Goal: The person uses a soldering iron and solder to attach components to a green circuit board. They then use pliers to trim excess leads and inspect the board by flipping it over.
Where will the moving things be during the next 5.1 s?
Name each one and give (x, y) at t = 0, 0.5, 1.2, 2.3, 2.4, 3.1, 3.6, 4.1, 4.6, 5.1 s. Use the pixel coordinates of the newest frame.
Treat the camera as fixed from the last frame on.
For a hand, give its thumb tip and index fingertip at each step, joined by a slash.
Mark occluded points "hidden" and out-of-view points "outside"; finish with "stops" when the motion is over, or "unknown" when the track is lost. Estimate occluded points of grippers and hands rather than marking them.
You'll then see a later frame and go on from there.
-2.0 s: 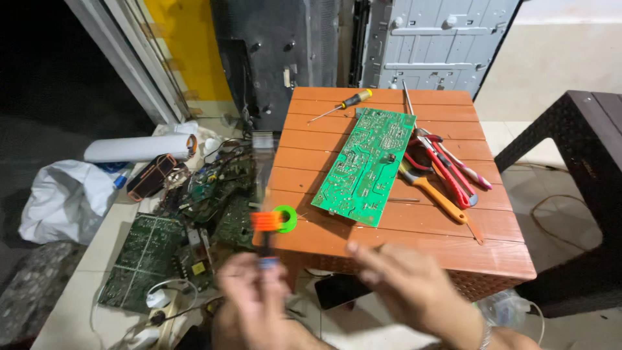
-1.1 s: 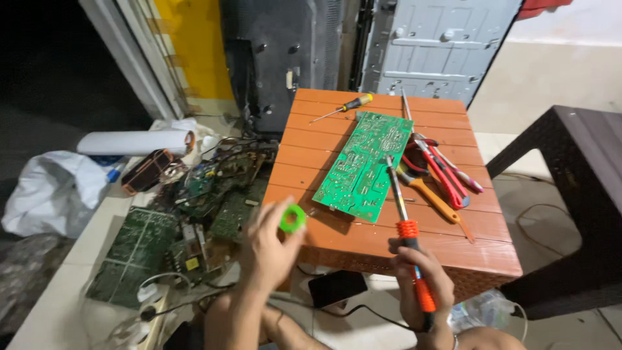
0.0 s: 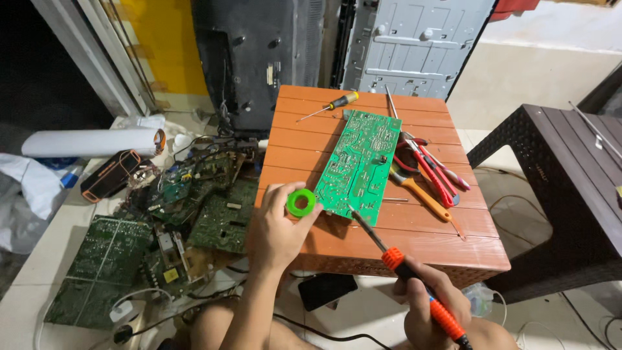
orange-handled soldering iron: (395, 261) (390, 264) (389, 264) (382, 265) (380, 263) (388, 264) (383, 268) (381, 270) (380, 271) (376, 272)
green solder spool: (301, 202) (303, 204) (309, 205) (313, 205) (314, 206) (289, 198) (286, 192) stops
left hand: (319, 206)/(303, 188) (321, 208)/(304, 191) (325, 210)/(311, 191) (331, 212)/(317, 194) (332, 211)/(318, 194) (304, 198)/(292, 185) (322, 215)/(315, 187) (324, 215)/(318, 192) stops
right hand: (418, 280)/(412, 259) (414, 278)/(406, 260) (413, 278)/(402, 262) (400, 272)/(409, 277) (406, 283)/(397, 255) (413, 280)/(405, 261) (406, 286)/(397, 265) (406, 291)/(396, 268) (403, 295)/(395, 266) (390, 298)/(387, 267)

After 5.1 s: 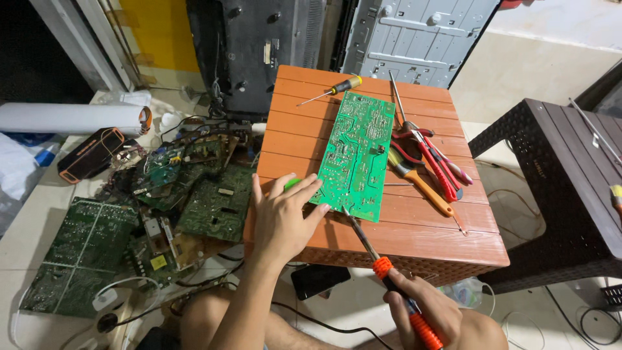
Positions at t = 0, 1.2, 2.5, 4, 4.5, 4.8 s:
green solder spool: (292, 183) (292, 183) (331, 203) (299, 186) (288, 185) (288, 185)
left hand: (327, 206)/(322, 183) (327, 207)/(321, 184) (330, 212)/(328, 188) (306, 196)/(298, 178) (317, 209)/(313, 182) (321, 209)/(315, 184)
right hand: (397, 296)/(396, 264) (399, 292)/(399, 260) (410, 289)/(404, 266) (406, 289)/(400, 267) (403, 294)/(397, 262) (404, 286)/(398, 263)

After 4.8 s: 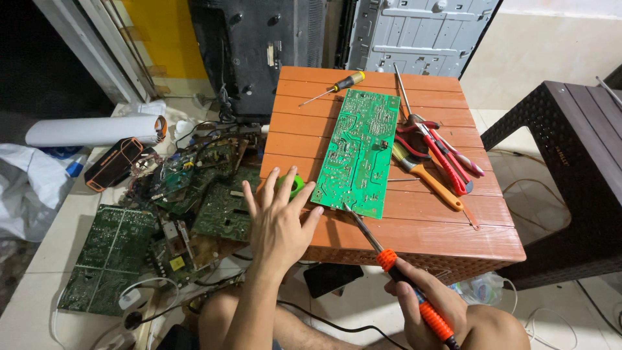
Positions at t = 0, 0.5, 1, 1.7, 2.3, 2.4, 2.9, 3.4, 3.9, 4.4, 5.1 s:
orange-handled soldering iron: (388, 261) (402, 215) (384, 184) (382, 194) (362, 224) (326, 237) (217, 243) (220, 220) (225, 220) (233, 217) (233, 217)
red-handled wire cutters: (444, 157) (444, 157) (444, 157) (444, 157) (444, 157) (444, 157) (444, 157) (444, 157) (444, 157) (440, 143) (431, 100)
small electronic component: hidden hidden hidden (323, 227) (290, 248) (274, 265) hidden hidden hidden (232, 178) (394, 97)
left hand: (320, 209)/(314, 184) (321, 209)/(320, 191) (330, 212)/(314, 196) (322, 232)/(321, 230) (289, 253)/(288, 256) (273, 271)/(275, 274) (200, 279)/(200, 278) (207, 238)/(204, 236) (204, 238)/(202, 238) (237, 184)/(224, 177) (392, 101)/(396, 98)
right hand: (406, 284)/(399, 261) (393, 251)/(397, 230) (377, 208)/(378, 193) (382, 224)/(377, 202) (356, 259)/(347, 240) (328, 273)/(310, 256) (211, 287)/(201, 259) (308, 292)/(293, 265) (458, 256)/(450, 239) (436, 163)/(447, 140) (420, 106)/(427, 90)

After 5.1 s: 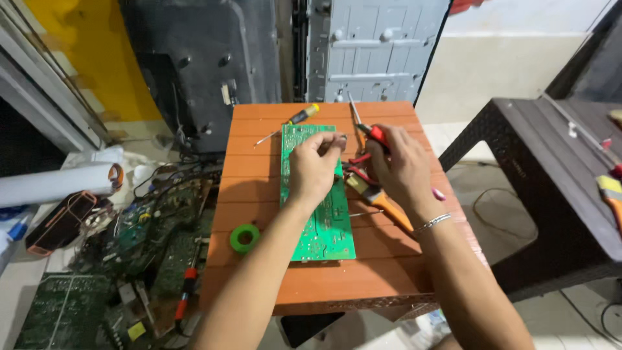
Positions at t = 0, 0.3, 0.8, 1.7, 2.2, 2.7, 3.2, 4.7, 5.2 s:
red-handled wire cutters: (379, 137) (368, 146) (385, 134) hidden hidden (429, 197) stops
red and black needle-nose pliers: (358, 167) (358, 167) (358, 167) (355, 167) (370, 165) (394, 125) (370, 147) (365, 152) (364, 152)
small electronic component: (342, 138) (343, 138) (344, 141) (333, 141) (323, 135) (323, 134) (332, 134) (341, 136) (341, 133)
left hand: (340, 142)/(344, 138) (337, 140)/(342, 141) (341, 143)/(345, 147) (332, 146)/(331, 138) (324, 137)/(319, 132) (322, 135)/(321, 130) (331, 137)/(330, 128) (341, 137)/(341, 127) (342, 136)/(341, 130)
right hand: (369, 144)/(373, 129) (361, 151)/(366, 140) (381, 140)/(391, 143) (355, 187)/(357, 159) (365, 167)/(380, 159) (423, 120)/(401, 145) (361, 159)/(382, 149) (356, 160)/(369, 167) (356, 161)/(369, 166)

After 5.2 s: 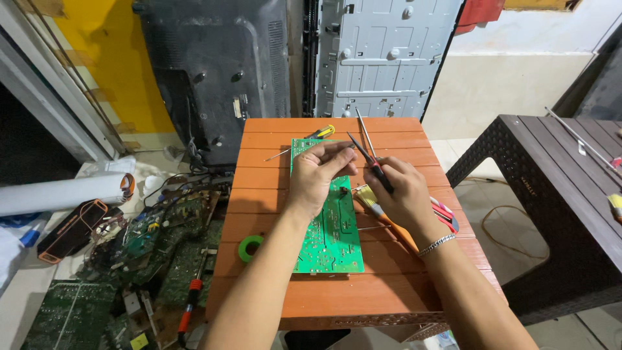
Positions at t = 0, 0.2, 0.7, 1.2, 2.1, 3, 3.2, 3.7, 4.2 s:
small electronic component: (352, 147) (349, 146) (342, 143) (333, 140) (337, 140) stops
left hand: (353, 149)/(352, 144) (351, 148)/(351, 145) (343, 146)/(342, 141) (331, 143)/(330, 138) (339, 146)/(339, 141) (336, 143)/(334, 136) stops
right hand: (366, 175)/(379, 180) (365, 177)/(380, 185) (365, 176)/(376, 181) (363, 177)/(375, 179) (368, 172)/(383, 175) (359, 174)/(369, 171) (363, 175)/(366, 171) stops

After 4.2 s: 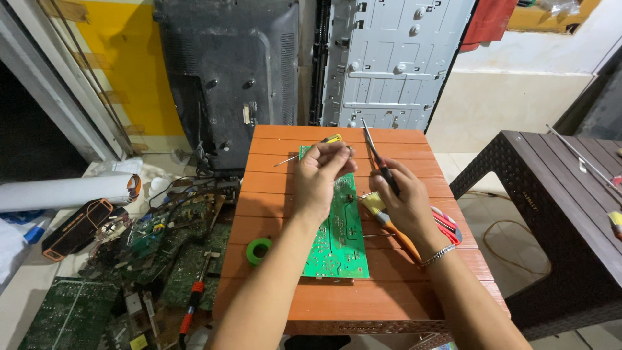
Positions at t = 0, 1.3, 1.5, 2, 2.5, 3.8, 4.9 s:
red and black needle-nose pliers: (383, 169) (378, 173) (384, 168) (379, 173) (372, 178) (365, 186) (364, 189)
small electronic component: (349, 148) (360, 155) (341, 146) (335, 143) (342, 143) (336, 147) (337, 146)
left hand: (346, 149)/(343, 145) (358, 158)/(354, 154) (341, 149)/(339, 144) (334, 145)/(330, 139) (336, 143)/(334, 139) stops
right hand: (374, 178)/(370, 175) (372, 180)/(378, 186) (376, 177)/(381, 185) (371, 182)/(375, 192) (371, 190)/(373, 198) (359, 194)/(367, 218) (370, 190)/(378, 217)

